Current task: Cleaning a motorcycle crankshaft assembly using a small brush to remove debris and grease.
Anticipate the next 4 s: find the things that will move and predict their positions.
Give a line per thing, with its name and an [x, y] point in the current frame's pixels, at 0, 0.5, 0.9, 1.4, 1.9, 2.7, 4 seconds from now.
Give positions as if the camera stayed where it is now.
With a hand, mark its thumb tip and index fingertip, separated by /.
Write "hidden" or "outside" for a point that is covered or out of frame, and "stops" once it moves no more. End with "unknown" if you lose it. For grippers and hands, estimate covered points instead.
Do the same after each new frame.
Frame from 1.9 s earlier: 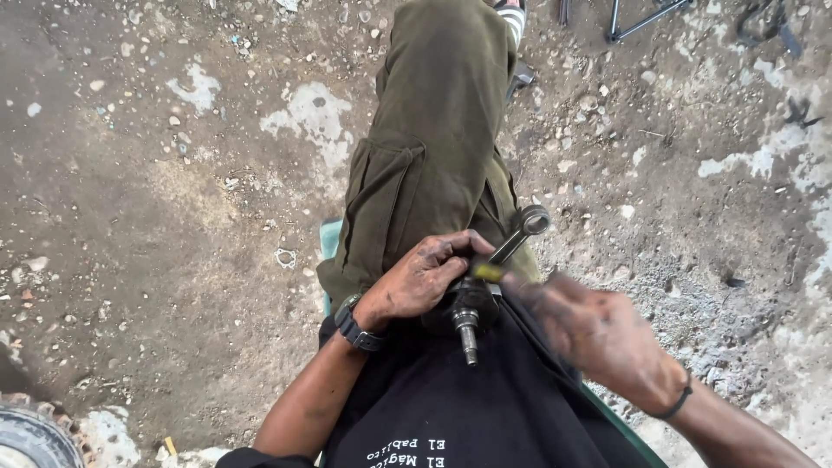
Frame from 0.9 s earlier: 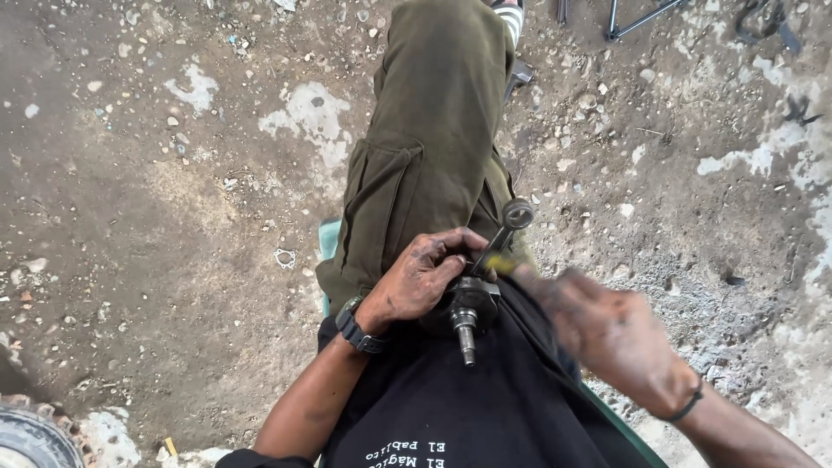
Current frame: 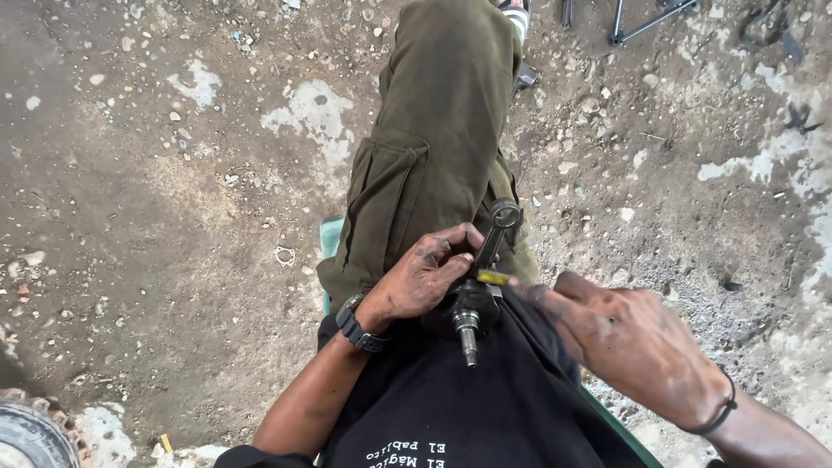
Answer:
small yellow brush: [494, 277] [486, 276] [503, 247] [493, 255] [487, 263] [527, 233] [484, 281]
left hand: [473, 253]/[481, 262] [469, 249]/[484, 263] [477, 250]/[485, 263] [475, 248]/[483, 262] [478, 251]/[483, 266] [484, 265]/[503, 262] [480, 258]/[502, 250]
right hand: [551, 307]/[523, 278] [553, 300]/[506, 269] [553, 291]/[518, 265] [544, 291]/[513, 270] [542, 297]/[509, 272] [560, 290]/[530, 265] [545, 299]/[506, 283]

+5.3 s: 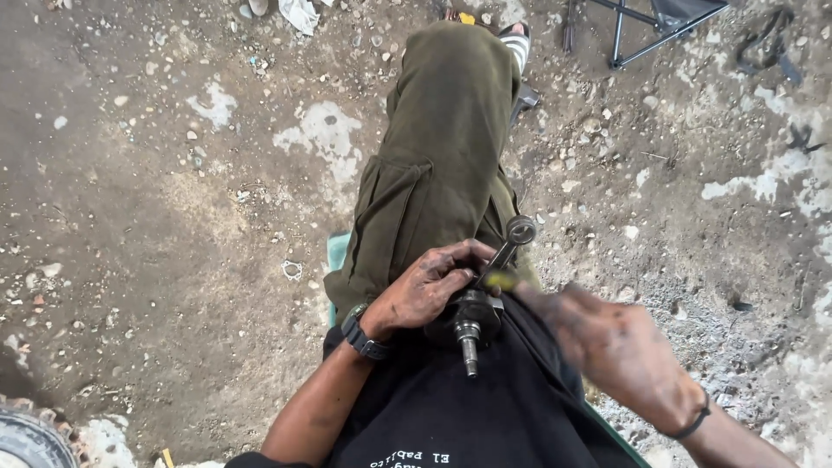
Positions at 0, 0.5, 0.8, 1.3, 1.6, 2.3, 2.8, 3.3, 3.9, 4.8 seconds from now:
small yellow brush: [502, 281] [511, 272] [515, 260] [507, 266] [489, 292] [488, 285] [494, 269] [500, 261] [487, 280] [502, 257]
right hand: [552, 316]/[527, 293] [557, 313]/[523, 287] [559, 305]/[533, 278] [558, 302]/[527, 277] [551, 314]/[513, 288] [547, 313]/[517, 288] [548, 309]/[524, 284] [549, 306]/[515, 278] [546, 305]/[511, 280] [558, 304]/[521, 272]

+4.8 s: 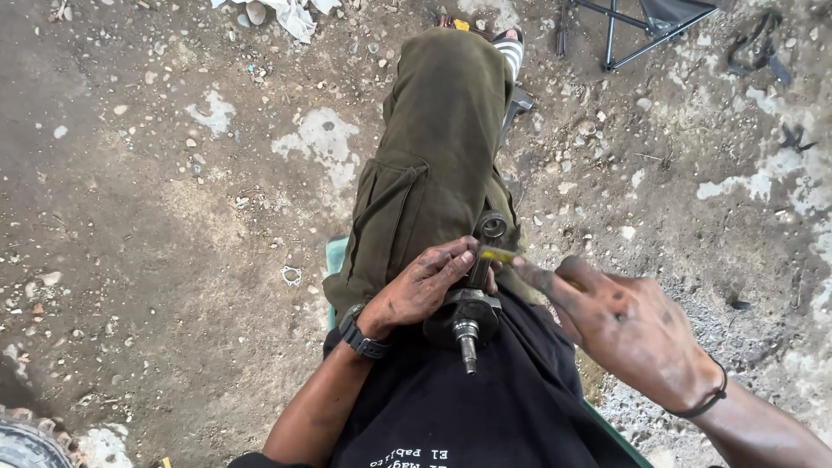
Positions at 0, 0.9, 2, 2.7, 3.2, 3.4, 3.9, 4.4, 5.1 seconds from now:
small yellow brush: [498, 256] [488, 292] [506, 251] [499, 264] [494, 258] [484, 276] [491, 262] [499, 253] [498, 253]
left hand: [471, 255]/[491, 271] [463, 261]/[480, 254] [475, 255]/[488, 272] [477, 256]/[493, 284] [478, 255]/[492, 284] [474, 258]/[487, 274] stops
right hand: [553, 302]/[516, 270] [556, 304]/[510, 279] [522, 255]/[547, 257] [515, 280]/[529, 250] [553, 260]/[544, 260] [526, 270]/[511, 253] [536, 252]/[507, 256] [519, 253]/[525, 255] [518, 252]/[530, 261]

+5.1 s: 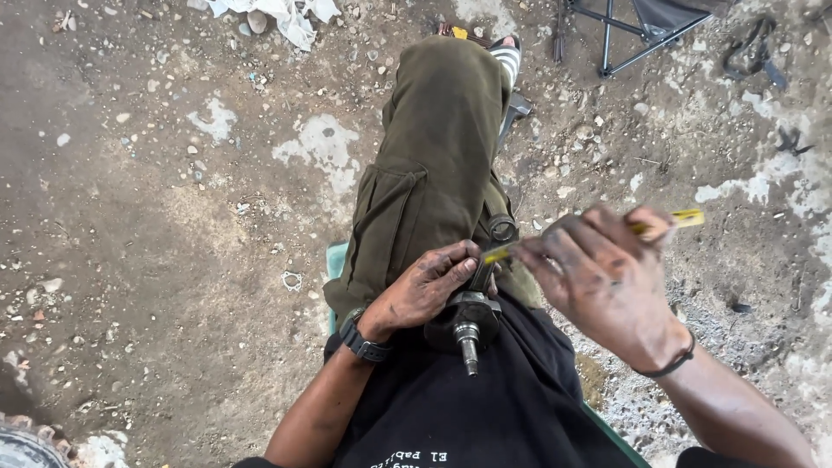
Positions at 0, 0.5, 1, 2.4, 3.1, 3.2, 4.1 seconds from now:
small yellow brush: [497, 256] [494, 260] [490, 272] [489, 291] [485, 292] [500, 262] [480, 295]
right hand: [517, 256]/[529, 265] [519, 263]/[534, 264] [512, 270]/[535, 275] [521, 296]/[530, 291] [540, 288]/[487, 266] [552, 290]/[507, 272] [523, 292]/[506, 280]

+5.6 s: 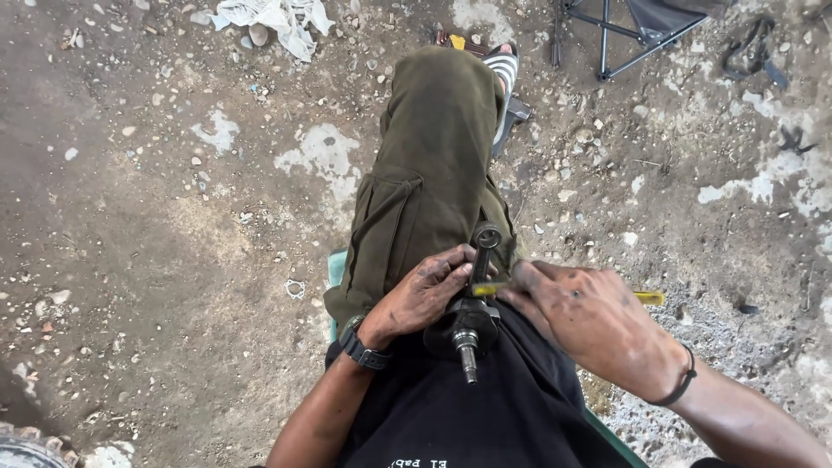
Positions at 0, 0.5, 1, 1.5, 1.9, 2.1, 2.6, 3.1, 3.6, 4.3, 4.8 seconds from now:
metal crankshaft with connecting rod: [471, 315] [470, 317] [471, 317] [467, 315] [471, 313] [470, 313] [469, 313] [480, 320] [492, 301] [488, 289] [455, 317]
small yellow brush: [487, 290] [483, 301] [481, 299] [479, 295] [482, 277] [491, 256] [487, 270] [515, 229] [579, 303] [573, 204] [480, 177]
left hand: [471, 263]/[480, 274] [470, 264]/[493, 272] [470, 264]/[496, 276] [466, 262]/[493, 273] [471, 265]/[494, 275] [465, 267]/[478, 259] [466, 268]/[479, 267] [483, 273]/[502, 309] [504, 333]/[517, 278] [478, 296]/[482, 255] [451, 343]/[420, 309]
right hand: [515, 291]/[524, 277] [512, 296]/[502, 278] [513, 288]/[502, 282] [504, 290]/[514, 285] [510, 295]/[520, 288] [511, 279]/[522, 275] [510, 289]/[530, 287] [501, 259]/[509, 218] [552, 321]/[548, 291] [574, 232]/[554, 229] [492, 210]/[485, 179]

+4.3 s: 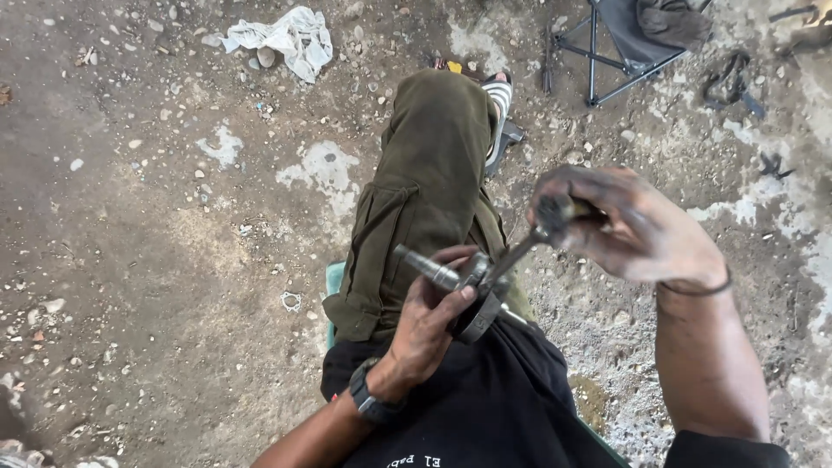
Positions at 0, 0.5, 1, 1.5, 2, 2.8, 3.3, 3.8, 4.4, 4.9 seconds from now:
metal crankshaft with connecting rod: [484, 289] [452, 317] [401, 294] [403, 294] [399, 295] stops
small yellow brush: [562, 209] [478, 186] [415, 189] [423, 188] [436, 226] [423, 223] [418, 231] stops
left hand: [475, 295]/[479, 259] [448, 342]/[419, 310] [418, 326]/[386, 290] [413, 340]/[360, 274] [404, 337]/[368, 288] [395, 340]/[368, 288] [391, 334]/[371, 285] stops
right hand: [563, 235]/[544, 232] [489, 217]/[482, 187] [428, 202]/[419, 179] [426, 213]/[421, 188] [461, 249]/[461, 233] [454, 249]/[457, 250] [439, 203]/[458, 198] [443, 191]/[456, 181] [426, 226]/[450, 229] [425, 231]/[447, 225]

